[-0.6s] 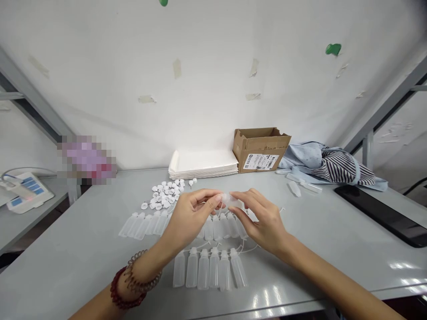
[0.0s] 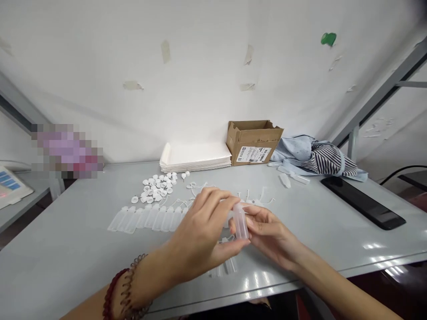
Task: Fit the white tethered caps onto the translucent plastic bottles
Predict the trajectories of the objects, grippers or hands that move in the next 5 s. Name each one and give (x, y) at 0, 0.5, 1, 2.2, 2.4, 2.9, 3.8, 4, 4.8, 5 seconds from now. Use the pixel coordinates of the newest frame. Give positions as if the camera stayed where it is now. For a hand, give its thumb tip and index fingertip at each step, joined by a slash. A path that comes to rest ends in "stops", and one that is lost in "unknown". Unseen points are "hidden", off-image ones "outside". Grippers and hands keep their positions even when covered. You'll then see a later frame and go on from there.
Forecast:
translucent plastic bottle: (241, 222) (242, 255) (239, 258) stops
white tethered cap: (238, 205) (242, 238) (237, 240) stops
translucent plastic bottle: (202, 221) (202, 221) (202, 221) (202, 221) (187, 222) (191, 202) (196, 209) stops
white tethered cap: hidden hidden hidden (178, 174) (174, 176) (189, 191) (195, 191) (194, 193) stops
left hand: (244, 238)/(246, 206) (249, 279)/(245, 243) (234, 254)/(225, 226) (177, 171)/(177, 175) (173, 175)/(174, 179) (190, 188)/(193, 191) (195, 192)/(202, 190) (194, 191)/(202, 190) (194, 193)/(201, 191) (195, 194)/(199, 194)
right hand: (245, 221)/(229, 214) (257, 235)/(255, 231) (261, 229)/(255, 230) (191, 234)/(185, 208) (192, 232)/(184, 210) (202, 214)/(193, 187) (208, 222)/(194, 196) (206, 223)/(192, 196) (206, 225)/(194, 197) (205, 225)/(194, 192)

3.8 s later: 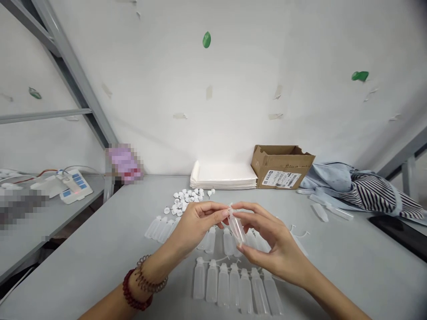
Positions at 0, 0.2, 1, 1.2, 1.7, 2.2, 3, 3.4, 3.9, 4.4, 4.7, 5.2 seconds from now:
translucent plastic bottle: (237, 228) (235, 230) (234, 231) (235, 231) (236, 232) (242, 221) (235, 237) (235, 234) (234, 236) (238, 223) (239, 224) (237, 228)
white tethered cap: (229, 210) (228, 211) (229, 213) (229, 213) (230, 214) (235, 225) (221, 210) (221, 218) (229, 217) (225, 220) (224, 216) (226, 224)
left hand: (230, 211)/(234, 210) (229, 210)/(235, 209) (228, 212)/(234, 211) (229, 213)/(232, 213) (229, 213)/(234, 214) (229, 234)/(244, 236) (220, 206)/(224, 213) (216, 203)/(218, 220) (231, 215)/(229, 221) (226, 217)/(225, 223) (225, 215)/(224, 225) (227, 223)/(220, 233)
right hand: (242, 244)/(231, 215) (240, 245)/(229, 215) (239, 246)/(231, 215) (238, 246)/(231, 211) (238, 248)/(231, 212) (239, 239)/(243, 207) (240, 252)/(228, 225) (237, 251)/(231, 216) (238, 250)/(229, 214) (239, 232)/(228, 212) (240, 233)/(231, 211) (240, 236)/(227, 218)

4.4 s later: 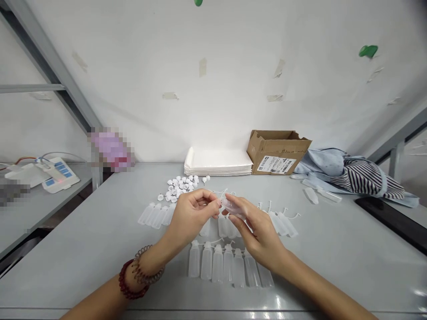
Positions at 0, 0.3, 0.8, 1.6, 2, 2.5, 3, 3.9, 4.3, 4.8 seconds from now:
translucent plastic bottle: (233, 207) (234, 209) (232, 212) (235, 213) (234, 208) (218, 220) (214, 222) stops
white tethered cap: (220, 204) (219, 201) (220, 209) (226, 205) (232, 199) (217, 206) (216, 208) (215, 213) stops
left hand: (221, 201)/(220, 207) (220, 200)/(218, 209) (222, 208)/(215, 217) (228, 210)/(231, 203) (231, 224)/(235, 200) (217, 231)/(217, 211) (214, 234)/(215, 214) (211, 198)/(214, 199) (216, 196)/(218, 202) (207, 185)/(211, 189)
right hand: (234, 216)/(223, 196) (234, 217)/(225, 195) (234, 219)/(221, 203) (230, 216)/(228, 206) (227, 208)/(232, 204) (222, 207)/(221, 215) (232, 189)/(228, 191) (300, 178)/(296, 179) (304, 190)/(309, 192) (296, 196)/(298, 196)

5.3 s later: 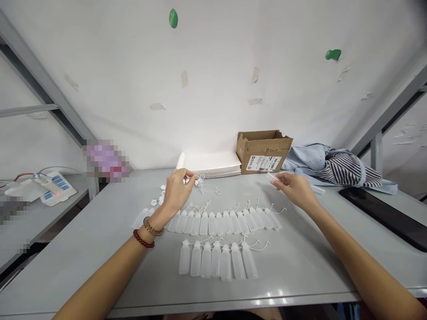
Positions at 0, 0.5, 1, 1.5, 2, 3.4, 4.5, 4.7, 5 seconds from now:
translucent plastic bottle: (277, 182) (264, 182) (232, 191) (229, 200) (224, 206) (221, 207) (238, 199) (246, 195) (254, 203)
white tethered cap: (196, 179) (200, 180) (209, 186) (210, 193) (216, 202) (218, 204) (237, 187) (243, 182) (248, 190)
left hand: (192, 176)/(194, 179) (200, 178)/(200, 180) (208, 184)/(207, 186) (209, 188)/(218, 189) (217, 201)/(222, 204) (219, 200)/(221, 203) (213, 192)/(218, 187) (245, 211)/(244, 180) (255, 216)/(259, 192)
right hand: (272, 181)/(273, 181) (259, 183)/(261, 182) (239, 183)/(232, 190) (235, 194)/(228, 198) (230, 203)/(221, 206) (223, 215)/(224, 197) (239, 192)/(237, 193) (247, 188)/(240, 193) (255, 197)/(245, 201)

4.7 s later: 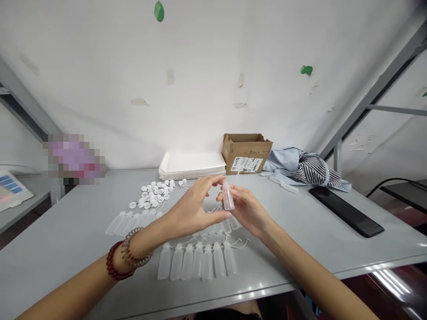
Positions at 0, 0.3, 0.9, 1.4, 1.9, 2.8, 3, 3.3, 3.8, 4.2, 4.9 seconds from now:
translucent plastic bottle: (228, 196) (233, 204) (244, 254) (241, 259) (243, 261) (238, 258) stops
white tethered cap: (225, 184) (230, 192) (243, 239) (240, 243) (242, 244) (236, 243) stops
translucent plastic bottle: (290, 188) (290, 188) (290, 188) (290, 188) (290, 188) (290, 188) (290, 188) (286, 187) (281, 185) (275, 183) (213, 202)
white tethered cap: hidden hidden hidden hidden hidden hidden hidden hidden (198, 195) (197, 192) (196, 203)
left hand: (227, 212)/(226, 182) (236, 217)/(240, 194) (246, 271)/(246, 245) (245, 275)/(240, 252) (247, 278)/(240, 255) (244, 286)/(233, 252) (241, 275)/(226, 234) (195, 197)/(191, 191) (195, 197)/(196, 196) (200, 192)/(199, 196) (197, 202)/(198, 208)
right hand: (229, 190)/(223, 194) (236, 198)/(227, 202) (261, 242)/(256, 245) (255, 244)/(249, 245) (251, 245)/(246, 245) (247, 254)/(237, 253) (257, 240)/(246, 238) (281, 182)/(279, 181) (285, 190)/(289, 191) (269, 181)/(269, 179) (211, 203)/(208, 198)

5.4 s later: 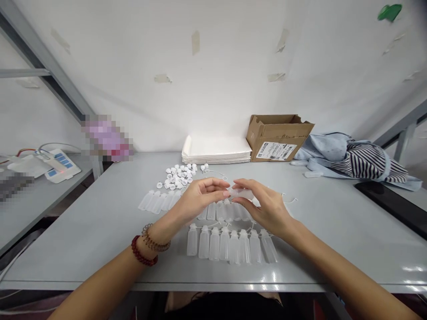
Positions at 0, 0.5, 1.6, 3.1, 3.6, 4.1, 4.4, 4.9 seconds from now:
translucent plastic bottle: (242, 193) (241, 196) (259, 204) (277, 252) (274, 252) (274, 247) stops
white tethered cap: (230, 190) (232, 193) (252, 190) (273, 234) (271, 235) (269, 232) stops
left hand: (231, 194)/(231, 189) (235, 194)/(237, 197) (260, 212)/(261, 187) (283, 263)/(271, 241) (282, 263)/(270, 240) (253, 233)/(248, 211) (219, 180)/(216, 181) (208, 170)/(206, 177)
right hand: (236, 199)/(232, 184) (239, 198)/(229, 189) (273, 178)/(261, 179) (290, 260)/(282, 246) (291, 262)/(277, 252) (291, 267)/(281, 245) (316, 223)/(312, 205) (325, 180)/(309, 177)

